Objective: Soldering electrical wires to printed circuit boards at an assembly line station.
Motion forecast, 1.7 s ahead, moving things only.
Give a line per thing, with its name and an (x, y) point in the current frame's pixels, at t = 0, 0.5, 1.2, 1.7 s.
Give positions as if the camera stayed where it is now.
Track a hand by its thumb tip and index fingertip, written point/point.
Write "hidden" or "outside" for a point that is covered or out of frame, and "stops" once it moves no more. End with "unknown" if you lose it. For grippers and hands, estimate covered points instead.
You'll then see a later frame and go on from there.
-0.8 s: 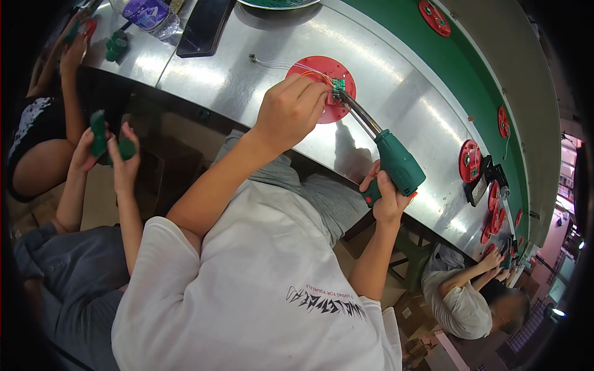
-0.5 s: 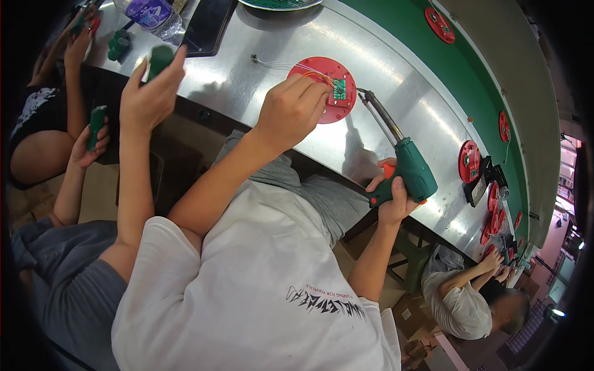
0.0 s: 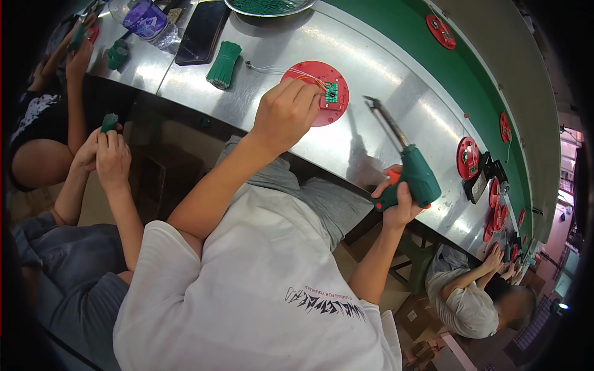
green soldering gun: (419, 175) (394, 162) (420, 171) (448, 187)
right hand: (401, 183)/(406, 158) (375, 174)/(375, 155) (405, 176)/(403, 155) (438, 189)/(430, 172)

